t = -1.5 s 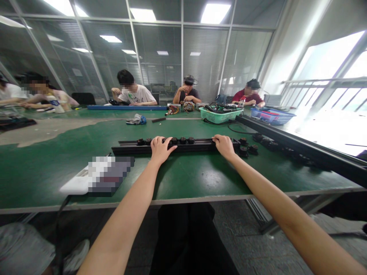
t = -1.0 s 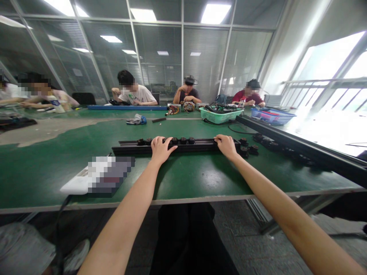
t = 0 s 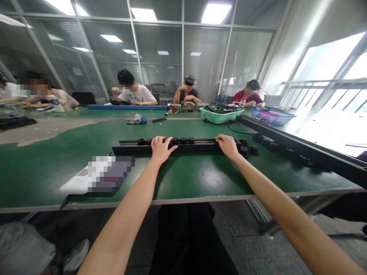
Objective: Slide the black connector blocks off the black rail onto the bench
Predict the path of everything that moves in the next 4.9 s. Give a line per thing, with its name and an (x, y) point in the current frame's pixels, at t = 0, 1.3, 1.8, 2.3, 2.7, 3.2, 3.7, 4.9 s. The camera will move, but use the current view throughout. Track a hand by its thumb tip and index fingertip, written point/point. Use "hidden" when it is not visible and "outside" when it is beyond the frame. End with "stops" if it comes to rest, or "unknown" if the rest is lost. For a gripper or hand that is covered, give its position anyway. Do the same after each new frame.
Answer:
black connector block: (219, 140) (221, 140) (223, 140) (224, 140) (224, 140) (226, 141) (228, 140) (230, 139)
right hand: (218, 140)/(214, 141) (221, 140)/(216, 138) (223, 140)/(217, 138) (224, 140)/(219, 138) (225, 140)/(219, 138) (226, 140)/(221, 138) (229, 140)/(224, 137) (230, 139)/(225, 137)

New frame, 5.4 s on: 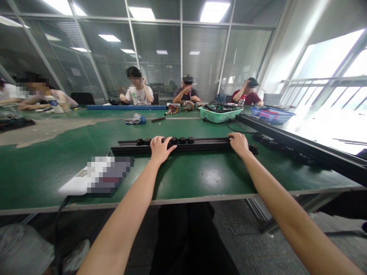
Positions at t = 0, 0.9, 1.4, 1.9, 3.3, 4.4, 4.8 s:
right hand: (231, 138)/(227, 136) (234, 138)/(230, 136) (237, 139)/(233, 136) (238, 139)/(234, 136) (219, 141)/(216, 136) (191, 140)/(187, 142) (193, 140)/(187, 141)

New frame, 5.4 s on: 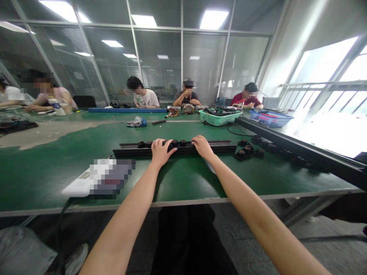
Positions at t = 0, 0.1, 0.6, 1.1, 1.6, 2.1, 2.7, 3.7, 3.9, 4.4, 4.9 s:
black connector block: (194, 143) (194, 143) (196, 143) (198, 143) (199, 143) (200, 143) (202, 142) (204, 142) stops
right hand: (193, 142)/(189, 143) (193, 142)/(190, 143) (195, 142)/(191, 142) (197, 142)/(193, 142) (198, 142)/(194, 142) (199, 142)/(196, 142) (201, 142)/(197, 143) (205, 142)/(200, 143) (205, 142)/(201, 143) stops

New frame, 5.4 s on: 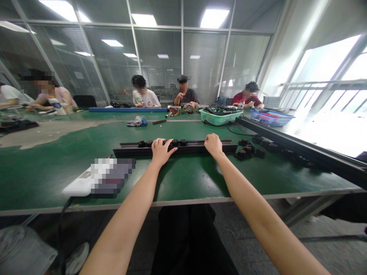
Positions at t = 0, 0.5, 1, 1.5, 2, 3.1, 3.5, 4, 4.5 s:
right hand: (209, 141)/(205, 142) (210, 141)/(206, 141) (211, 141)/(207, 141) (212, 141)/(208, 141) (213, 141)/(210, 141) (216, 141)/(213, 140) stops

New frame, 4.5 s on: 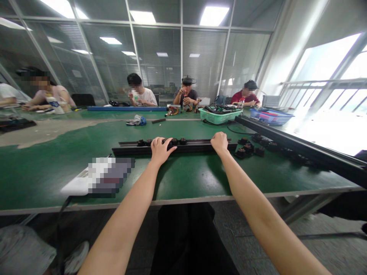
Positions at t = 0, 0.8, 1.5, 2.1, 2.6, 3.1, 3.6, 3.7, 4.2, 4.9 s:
right hand: (216, 140)/(212, 139) (218, 139)/(215, 139) (220, 139)/(217, 139) (221, 139)/(218, 138) (222, 139)/(219, 139) (224, 139)/(221, 138) (226, 139)/(223, 138) (226, 139)/(224, 138) (229, 139)/(227, 137) (233, 138)/(232, 137)

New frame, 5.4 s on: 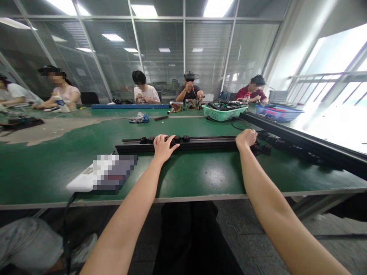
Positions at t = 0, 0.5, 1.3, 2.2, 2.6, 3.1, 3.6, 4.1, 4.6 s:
black connector block: (186, 139) (186, 139) (184, 140) (187, 141) (189, 141) (191, 140) (191, 139) stops
right hand: (244, 135)/(243, 133) (234, 128)/(231, 127) (186, 140)/(179, 141) (190, 140)/(181, 141) (191, 140)/(183, 141) (192, 140)/(185, 141) (192, 139)/(186, 141) (194, 139)/(187, 140) (194, 139)/(188, 140)

